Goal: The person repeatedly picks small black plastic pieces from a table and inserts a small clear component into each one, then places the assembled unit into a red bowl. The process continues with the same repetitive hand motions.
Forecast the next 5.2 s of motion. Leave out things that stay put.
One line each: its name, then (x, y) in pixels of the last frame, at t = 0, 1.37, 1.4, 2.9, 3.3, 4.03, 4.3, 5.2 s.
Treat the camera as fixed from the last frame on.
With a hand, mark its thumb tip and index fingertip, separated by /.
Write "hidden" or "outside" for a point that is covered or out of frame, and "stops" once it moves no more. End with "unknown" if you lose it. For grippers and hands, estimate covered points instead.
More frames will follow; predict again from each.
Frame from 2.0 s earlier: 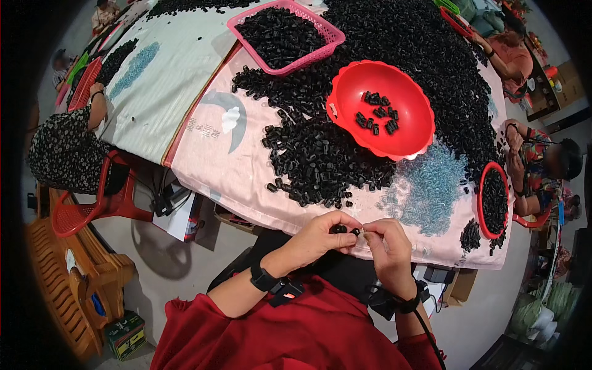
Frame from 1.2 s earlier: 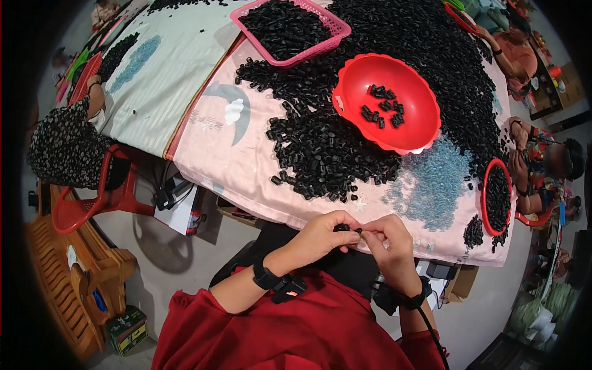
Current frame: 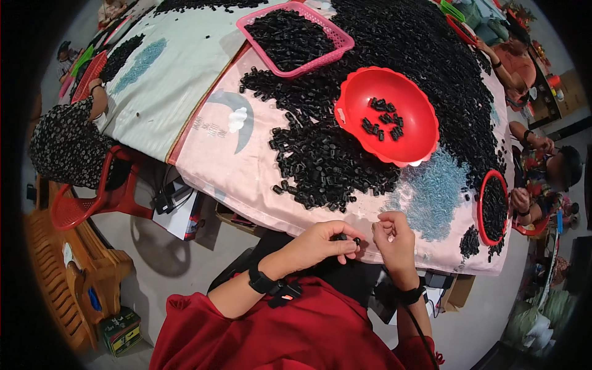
black plastic piece: (347, 239) (356, 238) (355, 239) (360, 250) (361, 251) (365, 248) stops
left hand: (354, 245)/(362, 240) (363, 246)/(364, 241) (363, 246)/(364, 242) (361, 238)/(363, 246) (364, 246)/(364, 246) (364, 246)/(361, 255) (366, 245)/(363, 255) (364, 246)/(364, 250)
right hand: (375, 226)/(377, 220) (371, 243)/(372, 232) (370, 245)/(371, 232) (356, 256)/(368, 241) (357, 256)/(367, 241) (359, 256)/(368, 248) (360, 255)/(369, 243) (371, 245)/(374, 243)

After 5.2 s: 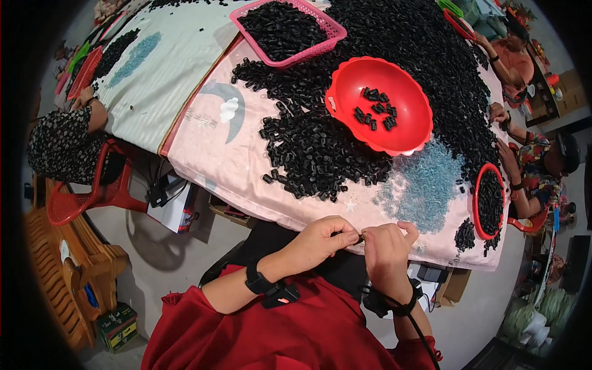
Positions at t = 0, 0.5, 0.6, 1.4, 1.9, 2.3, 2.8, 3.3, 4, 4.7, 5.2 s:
black plastic piece: (359, 238) (358, 236) (357, 236) (356, 239) (356, 240) (357, 239) (357, 238) (350, 232) (351, 213) (356, 196) hidden
left hand: (355, 236)/(357, 241) (355, 232)/(357, 236) (356, 232)/(358, 238) (356, 241)/(357, 241) (351, 242)/(352, 241) (355, 240)/(356, 243) (355, 238)/(353, 244) (348, 230)/(345, 238) (344, 201)/(361, 210) (355, 190)/(365, 189) (385, 109)/(374, 104)
right hand: (363, 236)/(365, 233) (355, 244)/(363, 229) (356, 245)/(363, 228) (365, 238)/(363, 234) (358, 249)/(362, 233) (355, 250)/(363, 229) (354, 247)/(363, 234) (359, 235)/(366, 227) (383, 196)/(383, 192) (411, 192)/(415, 182) (396, 193)/(398, 191)

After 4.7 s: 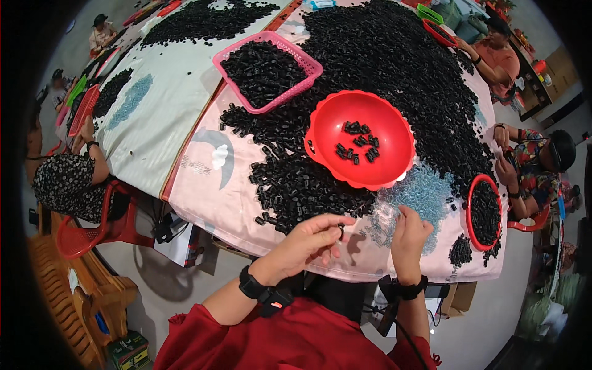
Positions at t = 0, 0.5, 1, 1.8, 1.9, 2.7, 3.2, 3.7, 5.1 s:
black plastic piece: hidden hidden hidden (338, 252) (339, 253) (339, 255) (337, 274) (336, 260) (341, 258)
small black plastic cap: hidden hidden hidden (330, 224) (330, 224) (330, 224) (330, 223) hidden (342, 256)
small clear component: hidden hidden hidden (359, 240) (349, 247) hidden hidden hidden hidden
left hand: (338, 227)/(350, 223) (360, 149)/(352, 141) (324, 230)/(323, 220) (337, 251)/(345, 245) (336, 253)/(344, 248) (336, 253)/(341, 251) (335, 276)/(343, 273) (332, 259)/(343, 259) (337, 259)/(342, 262)
right hand: (399, 219)/(402, 209) (385, 221)/(387, 219) (386, 229)/(389, 227) (365, 244)/(363, 236) (355, 251)/(353, 246) (344, 261)/(336, 248) (336, 232)/(335, 224) (354, 242)/(352, 237) (341, 266)/(344, 251)

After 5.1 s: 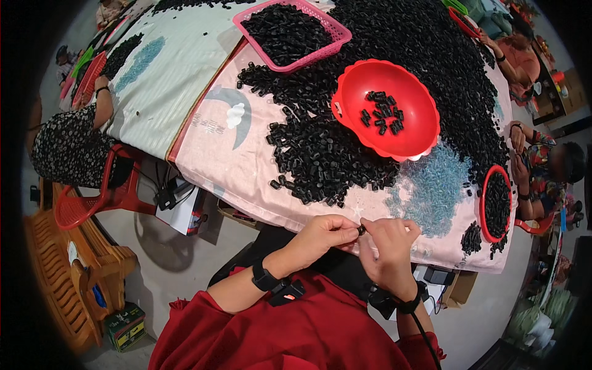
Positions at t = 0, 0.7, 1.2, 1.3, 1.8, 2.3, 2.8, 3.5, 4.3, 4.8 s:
black plastic piece: (360, 230) (360, 237) (354, 251) (353, 251) (345, 224) (343, 216) (343, 202) (366, 165) hidden hidden
small black plastic cap: hidden hidden hidden hidden hidden (369, 217) (373, 220) (379, 224) stops
small black plastic cap: (363, 228) hidden hidden hidden (348, 223) (347, 216) (348, 202) (372, 164) hidden hidden
left hand: (355, 232)/(359, 235) (358, 235)/(360, 239) (355, 241)/(355, 251) (355, 241)/(354, 251) (342, 220)/(352, 219) (333, 202)/(351, 216) (330, 187)/(351, 201) (359, 153)/(372, 165) (356, 189)/(357, 180) (366, 192)/(370, 185)
right hand: (359, 239)/(365, 223) (353, 247)/(364, 232) (348, 256)/(358, 253) (348, 255)/(356, 251) (363, 190)/(369, 190) (370, 221)/(373, 220) (368, 229)/(373, 224) (379, 227)/(376, 219) (382, 227)/(378, 220) (384, 228)/(381, 221)

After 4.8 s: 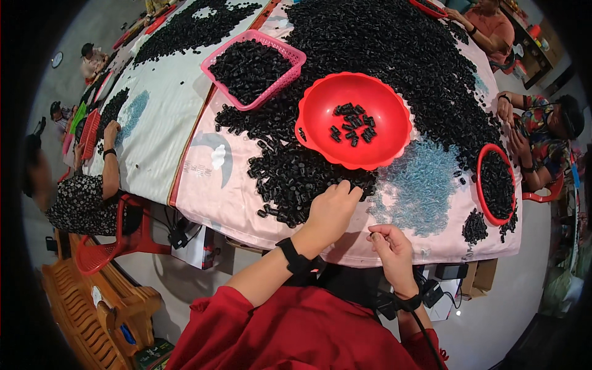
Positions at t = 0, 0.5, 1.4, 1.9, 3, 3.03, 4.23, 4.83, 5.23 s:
small black plastic cap: (372, 235) (371, 231) (370, 223) (370, 223) (370, 223) (370, 223) (374, 225) (363, 237) (364, 236)
left hand: (352, 205)/(354, 197) (344, 230)/(346, 235) (353, 242)/(357, 240) (352, 241)/(358, 236) (353, 235)/(359, 230) (353, 235)/(358, 230) (353, 239)/(358, 238) (358, 243)/(360, 237) (359, 242)/(362, 239)
right hand: (374, 236)/(370, 230) (371, 234)/(369, 227) (387, 222)/(387, 213) (384, 220)/(385, 214) (364, 241)/(363, 235) (364, 241)/(363, 236) (375, 228)/(375, 220) (366, 237)/(364, 230) (367, 237)/(364, 230)

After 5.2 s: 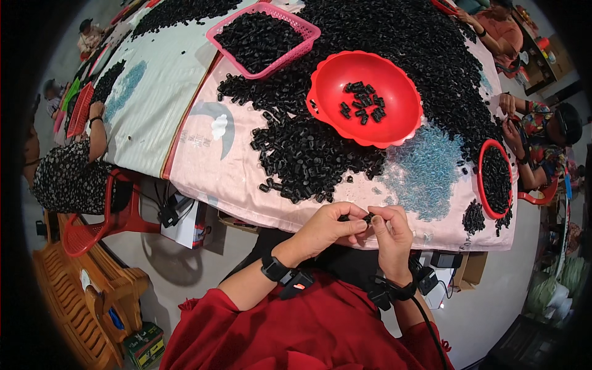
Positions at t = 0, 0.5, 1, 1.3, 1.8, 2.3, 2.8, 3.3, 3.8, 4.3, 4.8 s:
black plastic piece: (356, 218) (358, 220) (362, 224) (364, 228) (358, 229) (354, 218) (352, 218) (348, 127) hidden hidden hidden
small black plastic cap: (370, 216) (368, 220) (364, 223) (365, 226) (361, 227) (357, 217) (354, 218) hidden hidden hidden hidden
small clear component: hidden hidden hidden hidden hidden hidden hidden hidden hidden (390, 202) (371, 209)
left hand: (365, 222)/(367, 220) (363, 221)/(367, 225) (360, 221)/(363, 227) (361, 224)/(360, 237) (357, 228)/(359, 235) (353, 218)/(361, 216) (348, 214)/(356, 218) (355, 132)/(356, 119) (350, 150)/(346, 141) (343, 182)/(339, 174) (359, 214)/(366, 211)
right hand: (373, 218)/(371, 210) (370, 223)/(368, 214) (356, 234)/(367, 221) (358, 236)/(368, 228) (362, 233)/(369, 216) (397, 203)/(398, 194) (383, 197)/(387, 196) (398, 198)/(400, 192) (398, 203)/(399, 197) (392, 206)/(394, 201) (372, 213)/(374, 207)

